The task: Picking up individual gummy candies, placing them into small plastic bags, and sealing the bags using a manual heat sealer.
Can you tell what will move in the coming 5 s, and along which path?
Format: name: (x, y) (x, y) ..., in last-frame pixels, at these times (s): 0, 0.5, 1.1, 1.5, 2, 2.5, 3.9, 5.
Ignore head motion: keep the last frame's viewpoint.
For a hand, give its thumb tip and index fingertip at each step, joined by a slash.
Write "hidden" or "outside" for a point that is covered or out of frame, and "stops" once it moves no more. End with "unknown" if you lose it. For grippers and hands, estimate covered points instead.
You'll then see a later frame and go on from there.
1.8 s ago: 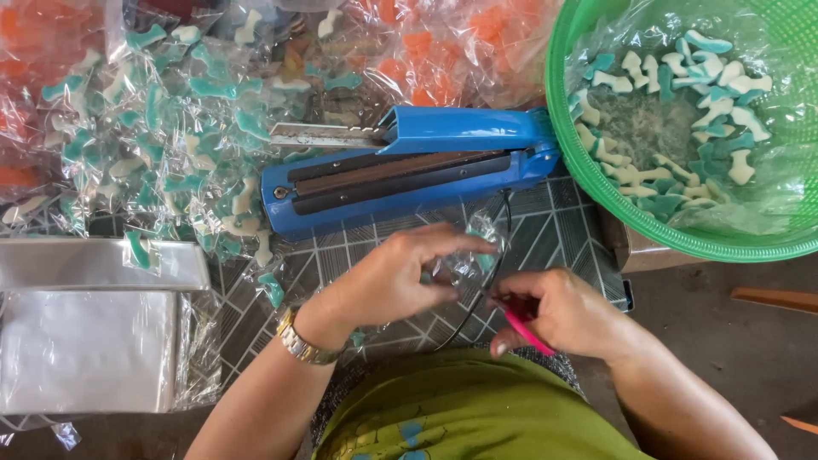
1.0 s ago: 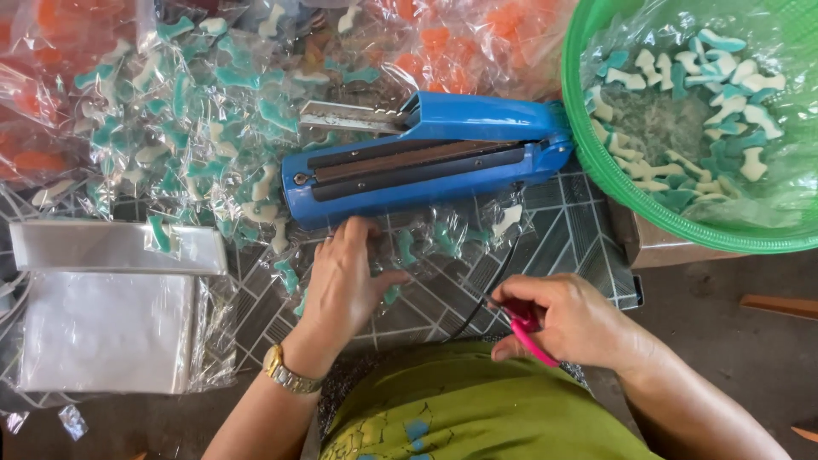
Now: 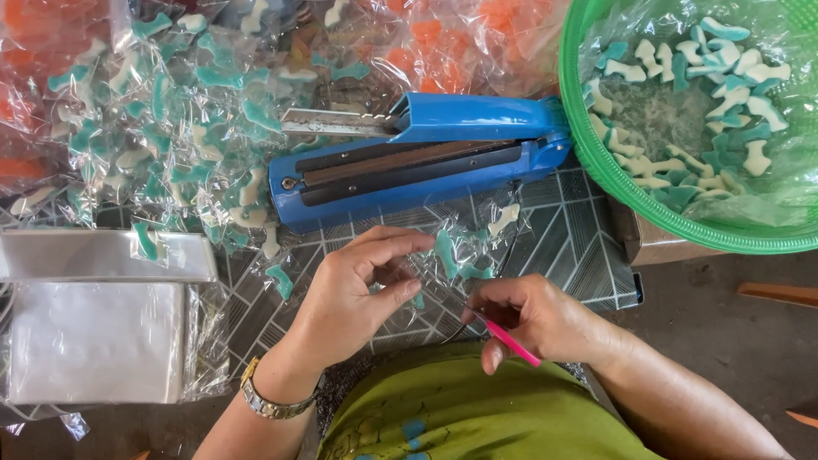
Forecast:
pink-handled scissors: (493, 330) (497, 329) (486, 320) (512, 298) (530, 257) (509, 329) (528, 306) (486, 341)
clear strip of sealed gummy packets: (429, 268) (433, 268) (431, 275) (423, 273) (453, 277) (430, 273) (458, 249) (414, 275)
left hand: (418, 284)/(435, 241) (420, 285)/(437, 240) (437, 297)/(455, 250) (429, 266)/(424, 175) (448, 305)/(466, 283) (436, 303)/(461, 252) (460, 267)/(501, 236) (395, 292)/(419, 257)
right hand: (474, 369)/(471, 330) (478, 371)/(475, 336) (466, 356)/(465, 324) (489, 329)/(476, 286) (487, 273)/(499, 235) (497, 378)/(478, 324) (503, 340)/(508, 304) (478, 388)/(453, 337)

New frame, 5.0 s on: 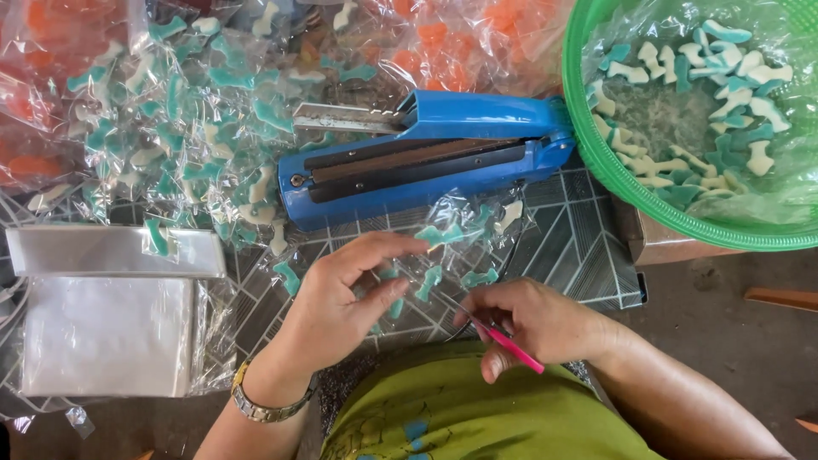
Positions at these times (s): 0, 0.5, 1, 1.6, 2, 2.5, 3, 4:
pink-handled scissors: (492, 333) (499, 322) (489, 315) (497, 303) (509, 271) (496, 333) (492, 327) (506, 328)
clear strip of sealed gummy packets: (422, 266) (437, 263) (441, 272) (433, 273) (450, 286) (439, 275) (449, 275) (443, 268)
left hand: (404, 283)/(427, 249) (426, 286)/(452, 236) (440, 297)/(463, 249) (425, 291)/(434, 211) (436, 321)/(438, 314) (429, 305)/(445, 262) (439, 308)/(458, 265) (439, 301)/(453, 255)
right hand: (484, 379)/(459, 330) (476, 364)/(476, 328) (472, 357)/(470, 322) (471, 336)/(462, 300) (475, 290)/(477, 268) (481, 387)/(474, 329) (475, 375)/(471, 329) (486, 367)/(491, 335)

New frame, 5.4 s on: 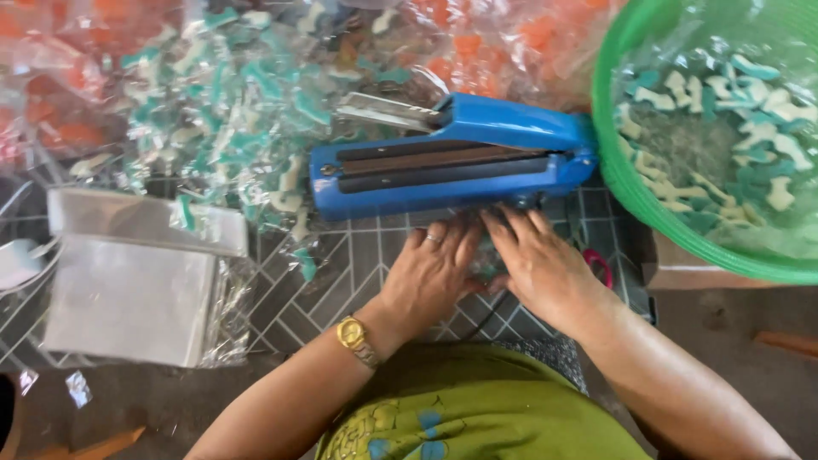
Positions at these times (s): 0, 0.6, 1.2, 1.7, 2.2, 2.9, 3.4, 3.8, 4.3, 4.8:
clear strip of sealed gummy packets: (483, 258) (450, 252) hidden hidden hidden hidden hidden hidden hidden hidden
narrow clear plastic bag: hidden hidden hidden hidden hidden (147, 219) (440, 318) (465, 299) (515, 307) (513, 286)
wrapped teal gummy: (187, 212) (187, 212) (187, 212) (187, 212) (187, 212) (187, 212) (187, 212) (160, 212) (111, 176) hidden
wrapped teal gummy: (305, 263) (305, 263) (305, 263) (305, 263) (305, 263) (305, 263) (305, 263) (305, 263) (342, 281) hidden
left hand: (480, 294)/(482, 221) (434, 268)/(440, 254) (322, 128)/(306, 51) (164, 251)/(175, 240) (234, 254)/(235, 234) (84, 181)/(101, 179) (428, 316)/(435, 315) (159, 229)/(150, 201) (317, 295)/(328, 299) (502, 292)/(499, 291)
right hand: (499, 290)/(486, 214) (467, 281)/(442, 240) (376, 237)/(363, 217) (492, 284)/(484, 268) (476, 297)/(470, 278) (478, 303)/(472, 284) (453, 311)/(443, 318) (528, 294)/(521, 286) (604, 301)/(571, 294) (525, 290)/(526, 288)

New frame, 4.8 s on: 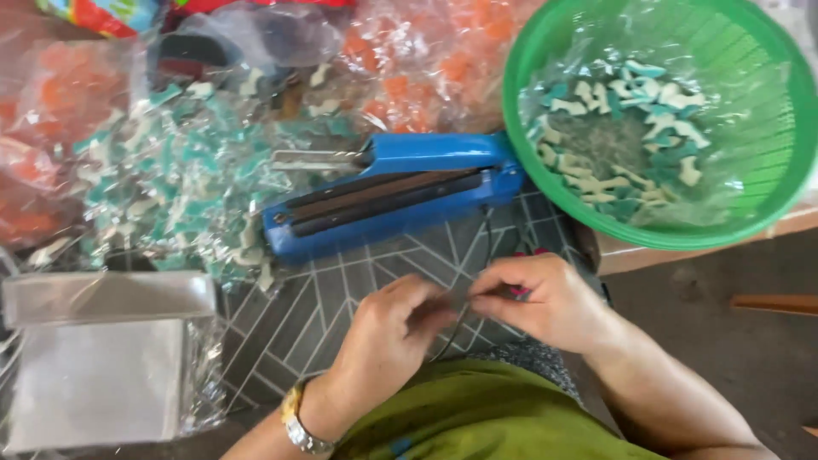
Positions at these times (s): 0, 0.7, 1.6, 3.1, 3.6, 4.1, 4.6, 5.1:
narrow clear plastic bag: (460, 304) (429, 267) (438, 292) (420, 278) (363, 245) (334, 243) (350, 243) (359, 224)
teal and white gummy candy: hidden hidden (453, 251) (423, 302) (408, 309) (391, 303) (396, 298) (366, 244)
left hand: (451, 312)/(447, 312) (414, 292)/(429, 283) (422, 291)/(435, 271) (434, 325)/(426, 296) (405, 313)/(399, 285) (387, 301)/(371, 287) (400, 305)/(393, 285) (374, 256)/(375, 258)
right hand: (471, 305)/(473, 303) (617, 147)/(611, 141) (468, 249)/(452, 235) (428, 270)/(438, 268) (408, 297)/(410, 295) (402, 291)/(398, 287) (389, 270)/(396, 255) (369, 302)/(354, 210)

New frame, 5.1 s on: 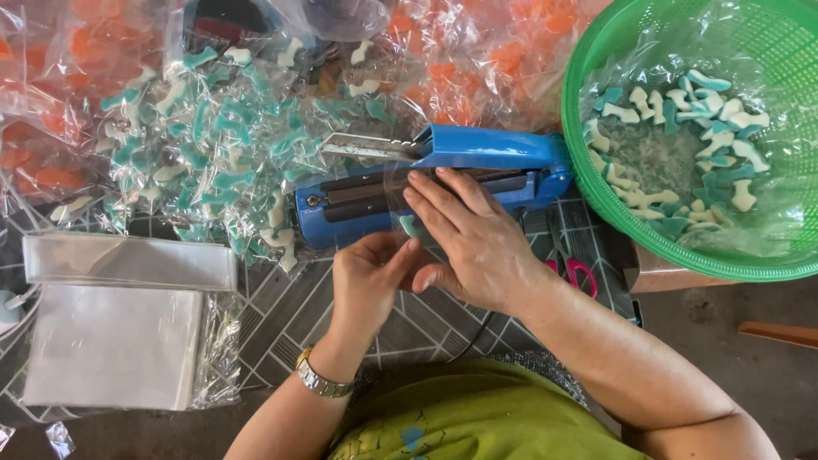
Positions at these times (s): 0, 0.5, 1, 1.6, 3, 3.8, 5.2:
narrow clear plastic bag: (406, 204) (424, 195) (437, 205) (442, 209) (442, 208) (443, 208) (450, 205)
teal and white gummy candy: (410, 226) (427, 213) (437, 208) (441, 208) stops
left hand: (416, 241)/(414, 241) (425, 225)/(433, 232) (436, 218)/(445, 228) (449, 222)/(456, 234) (452, 215)/(461, 235) (455, 216)/(456, 231) (456, 209)/(466, 228)
right hand: (410, 289)/(405, 189) (510, 112)/(495, 116) (380, 117)/(399, 59) (376, 125)/(390, 82) (378, 131)/(387, 92) (381, 126)/(390, 93) (400, 100)/(408, 58)

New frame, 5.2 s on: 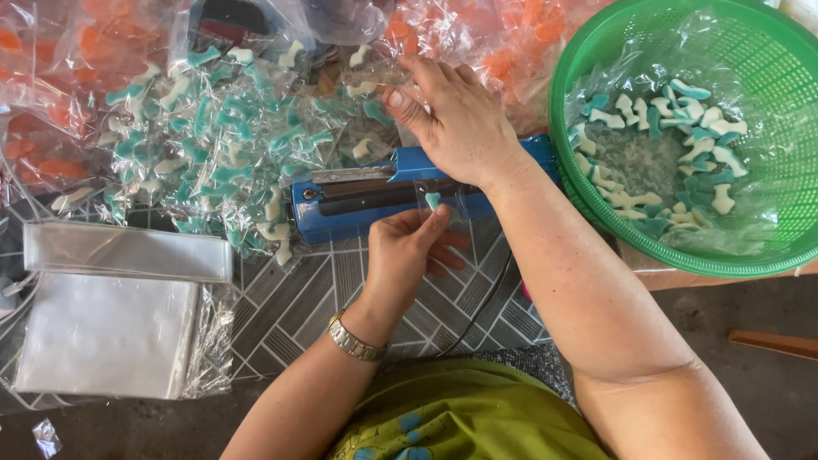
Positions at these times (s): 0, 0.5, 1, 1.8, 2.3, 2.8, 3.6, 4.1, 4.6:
right hand: (392, 98)/(401, 60) (376, 114)/(394, 73) (374, 123)/(388, 87) (376, 128)/(389, 91) (383, 99)/(397, 64) (407, 83)/(409, 52) (377, 115)/(402, 72) (375, 124)/(392, 83) (374, 124)/(394, 86)

